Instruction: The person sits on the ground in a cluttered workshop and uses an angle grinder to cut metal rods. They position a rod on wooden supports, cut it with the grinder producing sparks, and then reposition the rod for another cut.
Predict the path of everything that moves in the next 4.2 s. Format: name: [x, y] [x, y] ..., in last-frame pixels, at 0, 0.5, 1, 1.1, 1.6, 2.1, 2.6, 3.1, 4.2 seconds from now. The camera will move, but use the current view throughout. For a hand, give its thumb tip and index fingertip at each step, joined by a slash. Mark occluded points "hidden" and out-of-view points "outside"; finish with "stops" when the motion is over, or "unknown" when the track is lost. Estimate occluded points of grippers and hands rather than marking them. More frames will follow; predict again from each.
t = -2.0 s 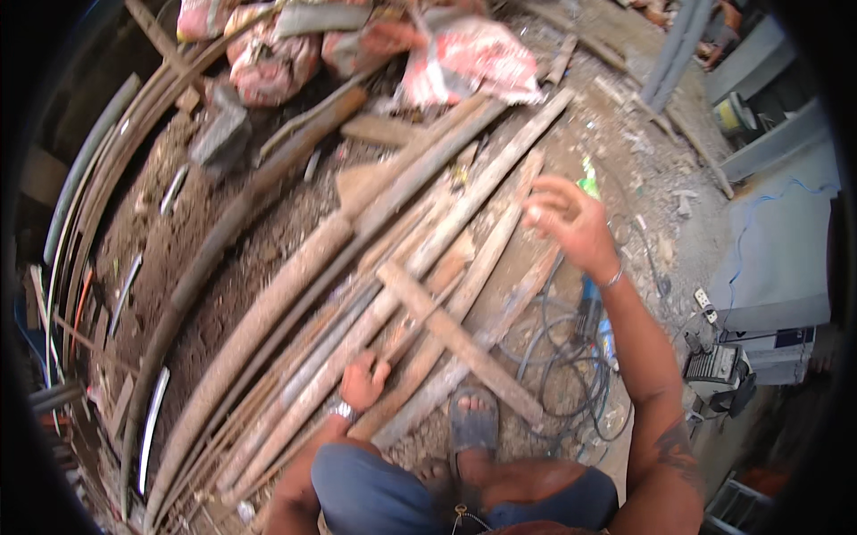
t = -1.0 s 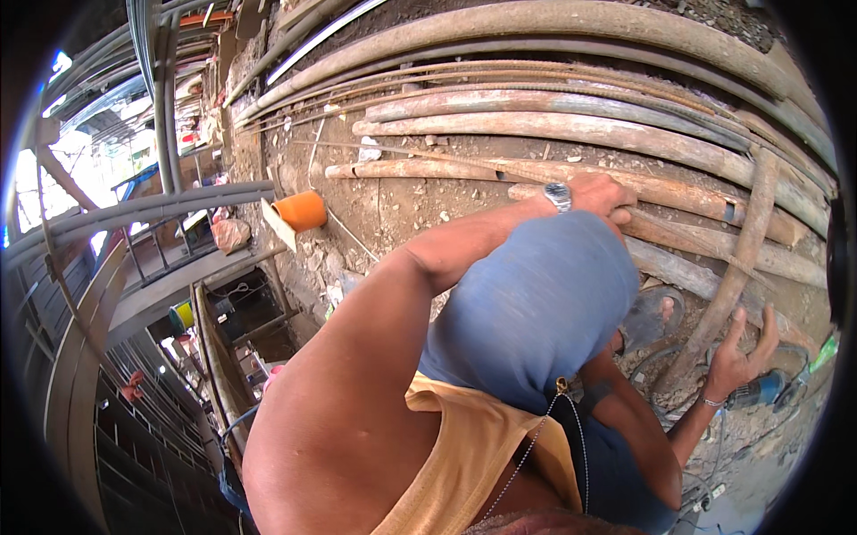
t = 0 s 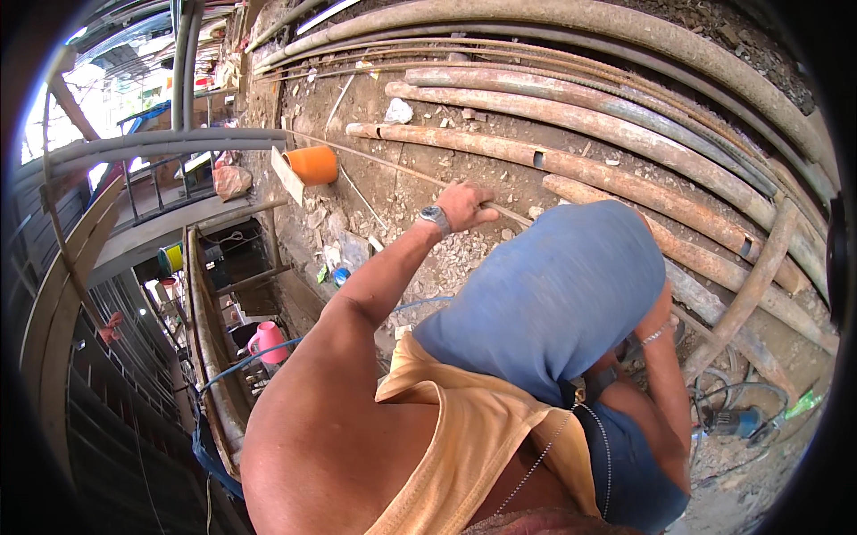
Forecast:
short rusty pipe: [750, 294] [750, 294] [750, 294] [750, 294] [754, 284] [795, 247] [786, 261] stops
thin rusty metal rod: [462, 194] [477, 197] [587, 253] [585, 251] [568, 238] stops
long ribbed steel rebar: [529, 58] [529, 58] [617, 89] [619, 91] [633, 90] [642, 104] [647, 110] [707, 134] [751, 183]
blue angle grinder: [735, 423] [735, 423] [735, 423] [735, 423] [735, 423] [735, 423] [735, 423] [739, 418] [759, 408]
left hand: [496, 215]/[488, 202] [493, 188]/[493, 175] [656, 116]/[654, 99] [655, 116]/[653, 99] [654, 108]/[659, 100] [653, 125]/[652, 116] [658, 127]/[663, 112] [713, 142]/[703, 130] [692, 413]/[703, 393]
right hand: [623, 284]/[627, 278] [602, 278]/[603, 272] [644, 279]/[648, 271] [652, 287]/[657, 279] [691, 344]/[724, 352] [740, 309]/[767, 311] [729, 381]/[742, 384] [732, 414]/[723, 420] [755, 404]/[752, 396]

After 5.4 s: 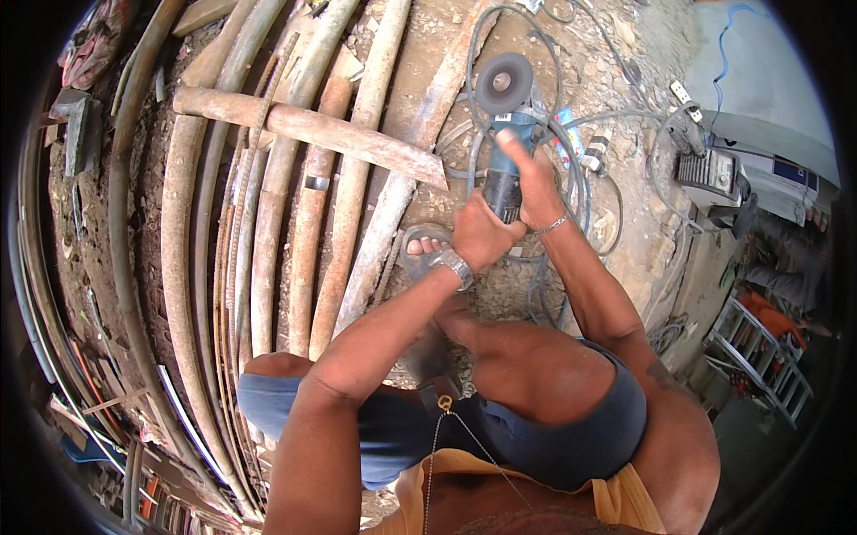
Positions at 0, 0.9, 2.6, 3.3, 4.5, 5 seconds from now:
long ribbed steel rebar: [238, 214] [233, 246] [238, 255] [239, 258] [236, 276] [238, 278]
blue angle grinder: [510, 138] [377, 21] [355, 40] [356, 40] [375, 38] [372, 37]
left hand: [524, 222]/[495, 204] [255, 205]/[256, 221] [264, 191]/[262, 205] stops
right hand: [507, 133]/[503, 137] [380, 53]/[384, 20] [363, 66]/[363, 22] [371, 70]/[371, 20] [389, 67]/[379, 21] [387, 65]/[376, 23]

